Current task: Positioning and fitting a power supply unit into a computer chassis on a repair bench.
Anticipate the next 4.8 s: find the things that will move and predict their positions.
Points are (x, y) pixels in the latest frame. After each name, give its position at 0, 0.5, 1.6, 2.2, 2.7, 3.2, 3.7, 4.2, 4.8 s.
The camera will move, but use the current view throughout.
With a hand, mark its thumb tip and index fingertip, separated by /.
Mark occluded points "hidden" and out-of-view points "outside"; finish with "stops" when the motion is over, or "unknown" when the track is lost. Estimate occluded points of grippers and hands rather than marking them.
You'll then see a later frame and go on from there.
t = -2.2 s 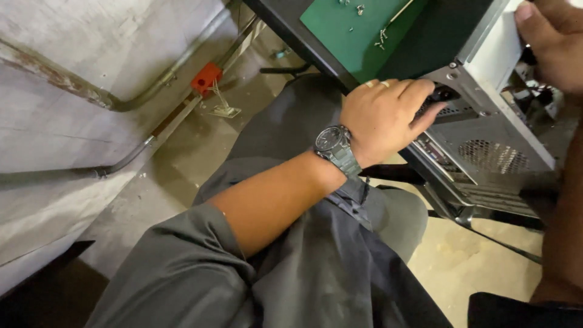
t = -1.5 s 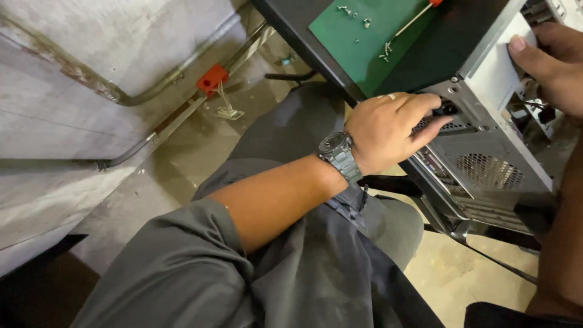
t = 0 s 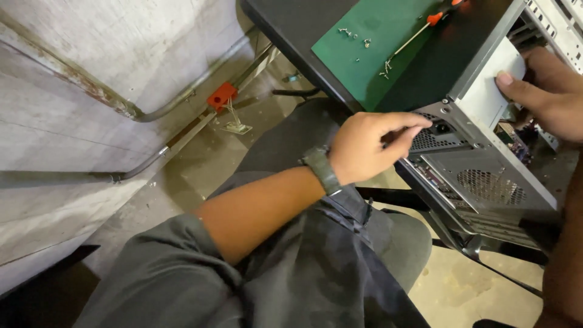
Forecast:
grey power supply unit with cables: (481, 96) (474, 95) (503, 100) (482, 94) (470, 94) (511, 92) (507, 98) (506, 105) (515, 105)
left hand: (415, 134)/(428, 125) (482, 90)/(490, 91) (525, 95)/(542, 68) (426, 162)/(430, 148) (412, 192)/(428, 152) (419, 165)/(450, 176) (423, 175)/(452, 188) (347, 119)/(367, 129) (520, 96)/(558, 22)
right hand: (496, 76)/(506, 75) (536, 81)/(524, 90) outside/(570, 116) (510, 77)/(515, 61) (532, 58)/(515, 64) (524, 70)/(544, 60) (509, 70)/(538, 78) (520, 88)/(558, 85) (580, 97)/(525, 88)

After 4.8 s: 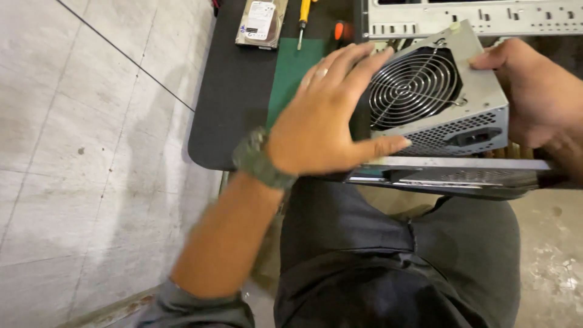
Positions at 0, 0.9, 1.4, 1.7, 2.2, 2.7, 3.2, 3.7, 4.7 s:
grey power supply unit with cables: (437, 94) (498, 83) (487, 44) (426, 58) outside (469, 35) (442, 69) (429, 73) (416, 89)
left hand: (400, 140)/(389, 56) (445, 119)/(423, 2) (445, 10)/outside outside unknown
right hand: (479, 59)/(435, 71) (562, 27)/(509, 33) (566, 63)/(514, 76) (563, 80)/(548, 69) outside outside outside outside (534, 84)/(510, 101)

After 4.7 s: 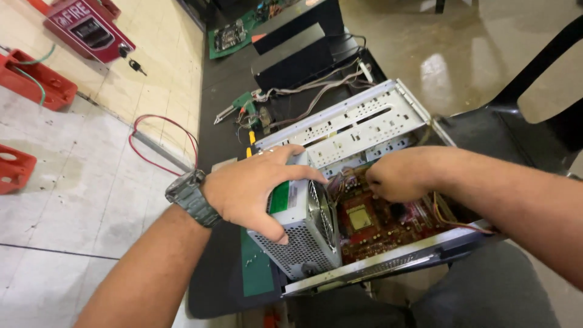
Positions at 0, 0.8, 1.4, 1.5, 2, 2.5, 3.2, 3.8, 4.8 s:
grey power supply unit with cables: (299, 223) (310, 227) (313, 231) (313, 232) (313, 231) (315, 234) (315, 231) (316, 222) (318, 219)
left hand: (281, 240)/(324, 180) (303, 266)/(326, 209) (306, 275)/(326, 216) (305, 276)/(329, 216) (307, 274)/(327, 214) (313, 276)/(327, 215) (320, 276)/(327, 217) outside/(338, 314) outside/(333, 283)
right hand: (378, 188)/(379, 198) (364, 185)/(369, 189) (366, 183)/(365, 173) (365, 185)/(370, 177) (359, 200)/(335, 160) (361, 193)/(330, 162) (342, 202)/(334, 163) (335, 208)/(338, 180) (302, 201)/(306, 190)

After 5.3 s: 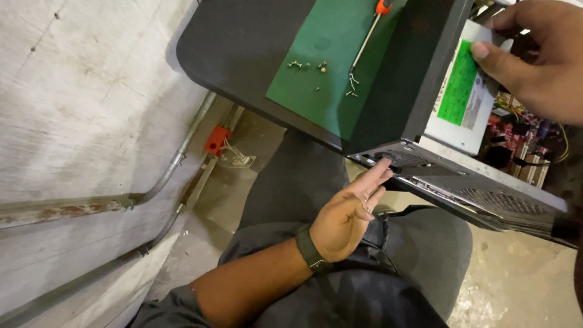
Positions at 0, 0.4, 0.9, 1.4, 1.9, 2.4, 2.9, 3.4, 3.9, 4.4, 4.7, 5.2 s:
grey power supply unit with cables: (463, 89) (462, 99) (456, 101) (458, 102) (457, 99) (457, 112) (458, 106) stops
left hand: (365, 212)/(389, 168) (360, 212)/(385, 170) (356, 209)/(380, 170) (356, 215)/(383, 172) (347, 179)/(364, 169) (436, 174)/(488, 47) (433, 175)/(509, 53) (379, 193)/(381, 191) (362, 191)/(379, 173) (359, 194)/(374, 170) (356, 207)/(374, 172) (355, 208)/(373, 174)
right hand: (477, 45)/(486, 38) (473, 56)/(486, 42) (466, 61)/(476, 54) (462, 57)/(469, 46) (461, 65)/(470, 44) (476, 78)/(476, 51) (483, 111)/(482, 69) (467, 116)/(489, 45) (463, 113)/(481, 57) (462, 112)/(480, 59) (459, 109)/(480, 60) (460, 107)/(482, 59)

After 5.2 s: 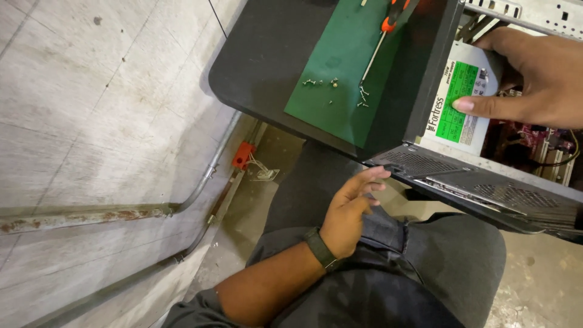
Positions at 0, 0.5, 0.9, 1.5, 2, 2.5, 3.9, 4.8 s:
left hand: (368, 206)/(383, 172) (367, 213)/(382, 173) (365, 211)/(381, 173) (370, 210)/(381, 174) (366, 210)/(378, 173) (366, 207)/(380, 173) (365, 201)/(380, 171) (394, 88)/(401, 99)
right hand: (460, 105)/(480, 60) (459, 98)/(475, 60) (459, 101)/(476, 59) (455, 91)/(472, 48) (455, 98)/(470, 58) (460, 97)/(473, 59) (465, 101)/(477, 55) (461, 100)/(484, 61)

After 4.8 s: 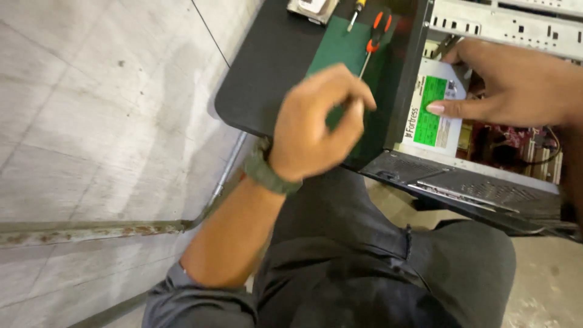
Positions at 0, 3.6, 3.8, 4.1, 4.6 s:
small metal screw: hidden hidden (304, 97) (310, 98) (312, 113)
left hand: (359, 100)/(368, 109) (301, 98)/(298, 96) (304, 97)/(299, 96) (306, 101)/(308, 93) (311, 114)/(307, 111)

